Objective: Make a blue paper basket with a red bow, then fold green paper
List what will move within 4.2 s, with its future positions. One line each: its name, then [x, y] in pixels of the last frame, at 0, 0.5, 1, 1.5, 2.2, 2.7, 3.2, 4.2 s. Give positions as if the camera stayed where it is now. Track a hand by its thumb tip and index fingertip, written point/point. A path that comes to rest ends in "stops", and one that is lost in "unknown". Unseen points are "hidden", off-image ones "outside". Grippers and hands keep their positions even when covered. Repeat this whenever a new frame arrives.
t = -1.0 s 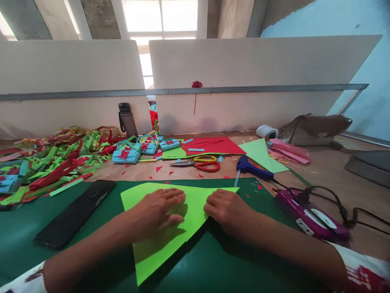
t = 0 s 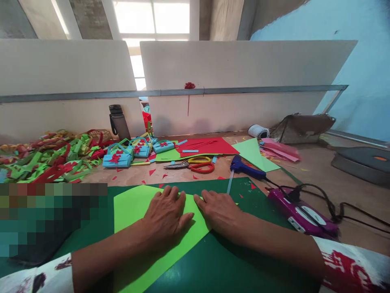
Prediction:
lime green paper sheet: [155, 228] [165, 228] [164, 229] [165, 224] [173, 230] [174, 229] [177, 211] [195, 215]
left hand: [192, 213]/[187, 200] [159, 199]/[152, 198] [154, 193]/[139, 198] [157, 192]/[140, 198] [174, 209]/[176, 212] [178, 208]/[178, 210] [160, 181]/[169, 187] [160, 225]/[166, 239]
right hand: [208, 208]/[197, 203] [245, 213]/[231, 208] [258, 214]/[245, 209] [200, 244]/[195, 236] [210, 219]/[204, 219] [202, 234]/[192, 228] [209, 215]/[207, 223] [218, 233]/[209, 226]

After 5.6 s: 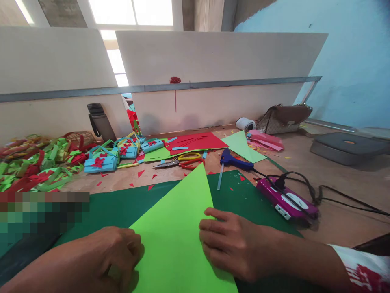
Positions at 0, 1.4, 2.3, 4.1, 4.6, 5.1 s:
lime green paper sheet: [177, 236] [176, 193] stops
left hand: [115, 286]/outside [153, 198]/[151, 194] [147, 210]/[147, 188] unknown
right hand: [211, 251]/[216, 254] [205, 196]/[214, 203] [203, 196]/[201, 179] [207, 201]/[201, 178] stops

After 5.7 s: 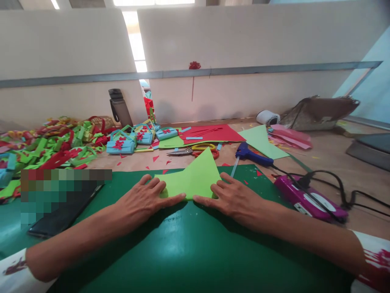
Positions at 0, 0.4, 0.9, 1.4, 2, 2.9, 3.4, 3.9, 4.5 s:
left hand: [157, 196]/[185, 196] [162, 196]/[187, 199] [162, 198]/[187, 200] [123, 206]/[154, 202] [184, 205]/[183, 206] [182, 208]/[180, 211] [182, 207]/[181, 212] [190, 189]/[179, 202] [192, 202]/[175, 206]
right hand: [217, 200]/[192, 195] [218, 199]/[190, 197] [217, 201]/[192, 199] [245, 201]/[220, 197] [211, 196]/[213, 204] [210, 200]/[213, 200] [238, 200]/[245, 203] [214, 197]/[212, 199] [211, 193]/[211, 198]

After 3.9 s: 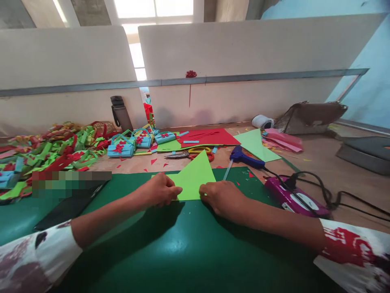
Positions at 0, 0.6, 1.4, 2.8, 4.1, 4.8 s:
left hand: [184, 190]/[173, 201] [186, 202]/[170, 205] [146, 199]/[130, 206] [190, 188]/[178, 200] [195, 203]/[192, 201] [194, 201]/[193, 201]
right hand: [207, 197]/[205, 200] [204, 194]/[205, 198] [204, 194]/[206, 198] [209, 182]/[211, 188] [189, 154]/[188, 149] [185, 151]/[184, 147]

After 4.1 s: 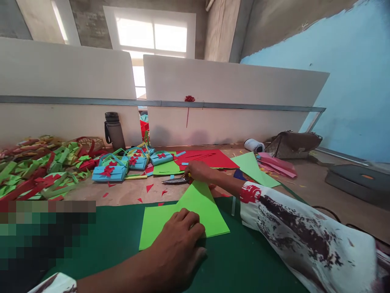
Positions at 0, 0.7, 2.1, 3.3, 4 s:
lime green paper sheet: [190, 212] [191, 209] [190, 217] [190, 228] [191, 226]
slim craft knife: hidden hidden [224, 201] [234, 221] [240, 232]
left hand: [205, 249]/[201, 247] [204, 247]/[202, 246] [192, 226]/[181, 197] [188, 213]/[184, 200] [203, 225]/[216, 220]
right hand: [188, 178]/[187, 173] [183, 175]/[182, 169] [246, 207]/[230, 203] [250, 222]/[235, 224] [255, 231]/[243, 238]

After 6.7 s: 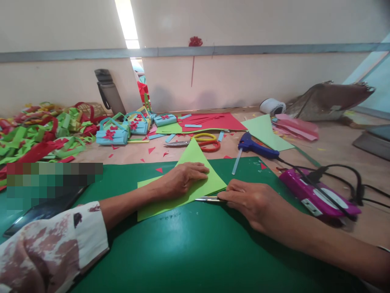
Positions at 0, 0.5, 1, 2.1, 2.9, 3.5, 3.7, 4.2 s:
lime green paper sheet: [186, 179] [186, 180] [186, 179] [188, 178] [189, 180] [191, 178] [197, 175] [197, 175]
slim craft knife: [216, 199] [207, 205] [194, 206] [166, 217] [215, 151] [216, 155] stops
lime green paper piece: hidden hidden hidden hidden hidden [171, 197] [182, 196] [144, 157]
left hand: [203, 179]/[212, 185] [205, 179]/[211, 187] [202, 177]/[209, 186] [200, 176]/[206, 186] [192, 188]/[186, 162] [192, 190]/[184, 174] [189, 184]/[185, 179] [154, 142]/[152, 138]
right hand: [235, 200]/[222, 205] [224, 203]/[214, 210] [211, 205]/[205, 214] [185, 215]/[177, 224] [223, 155]/[216, 147] [228, 163]/[222, 157] [232, 163]/[225, 158] [230, 164]/[226, 162]

